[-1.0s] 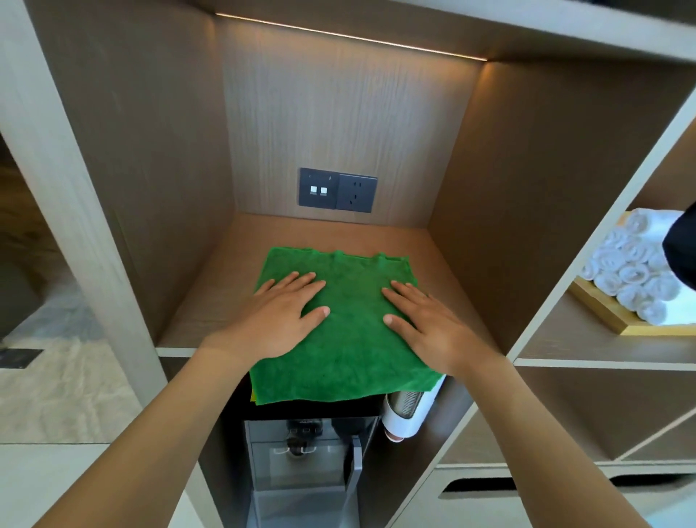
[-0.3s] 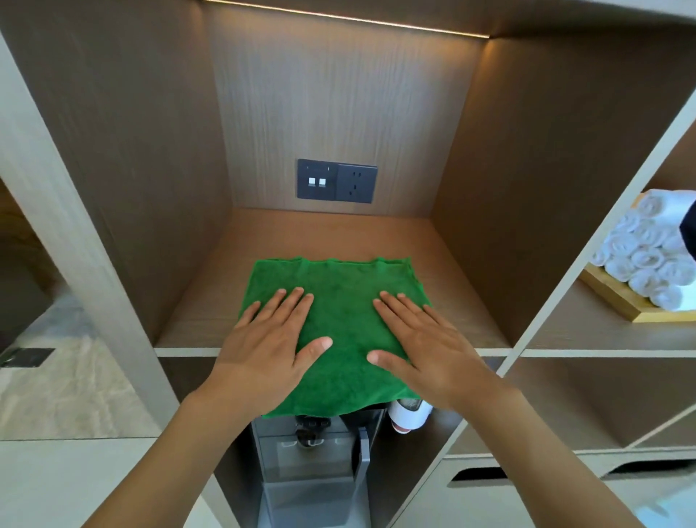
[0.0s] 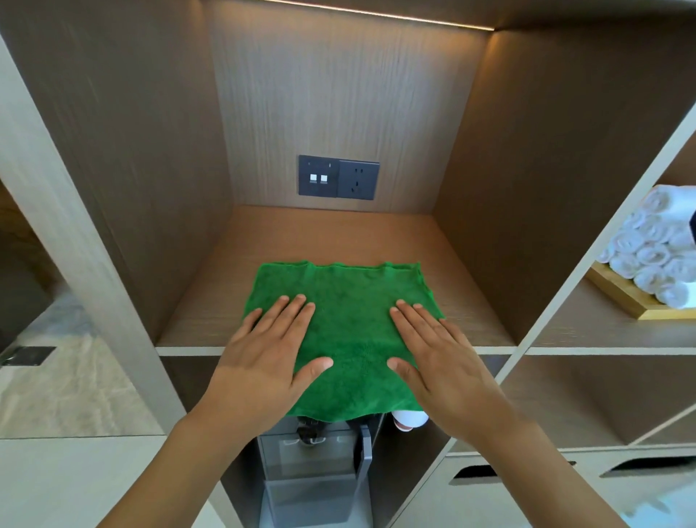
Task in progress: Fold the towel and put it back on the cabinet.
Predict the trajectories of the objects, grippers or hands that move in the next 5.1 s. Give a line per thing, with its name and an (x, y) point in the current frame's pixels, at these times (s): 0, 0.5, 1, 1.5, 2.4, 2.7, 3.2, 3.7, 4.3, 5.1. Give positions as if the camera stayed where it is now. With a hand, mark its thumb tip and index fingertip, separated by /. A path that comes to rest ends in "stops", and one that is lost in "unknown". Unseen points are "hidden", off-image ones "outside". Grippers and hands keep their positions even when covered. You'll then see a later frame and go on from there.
green towel: (344, 340) (343, 338) (349, 338) (349, 314) (346, 321) (354, 324) (361, 331) (353, 332) (357, 344) (366, 329)
left hand: (330, 353)/(311, 297) (316, 346)/(312, 290) (256, 323)/(260, 316) (259, 266)/(258, 246) (347, 318)/(329, 283) (333, 285)/(330, 281) (342, 322)/(325, 290) (331, 307)/(336, 279) (332, 351)/(330, 301) (324, 286)/(315, 277)
right hand: (392, 354)/(396, 303) (396, 350)/(396, 304) (448, 324)/(434, 314) (437, 272)/(434, 255) (364, 297)/(360, 262) (360, 293)/(372, 268) (355, 307)/(355, 270) (369, 305)/(365, 276) (370, 328)/(360, 288) (401, 289)/(404, 281)

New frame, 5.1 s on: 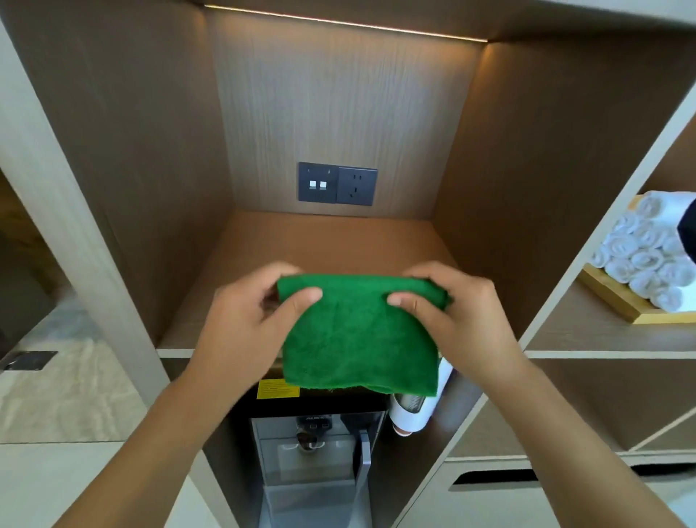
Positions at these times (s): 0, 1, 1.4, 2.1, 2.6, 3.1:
green towel: (360, 331) (371, 280) (388, 266) (402, 232) (401, 226) (404, 224)
left hand: (319, 289)/(311, 280) (362, 302)/(357, 268) (372, 302)/(377, 272) (373, 251)/(385, 236) (382, 249)/(387, 230) (381, 249)/(389, 238)
right hand: (394, 292)/(397, 284) (380, 286)/(374, 262) (392, 286)/(392, 257) (391, 252)/(398, 231) (400, 243)/(406, 224) (395, 249)/(403, 230)

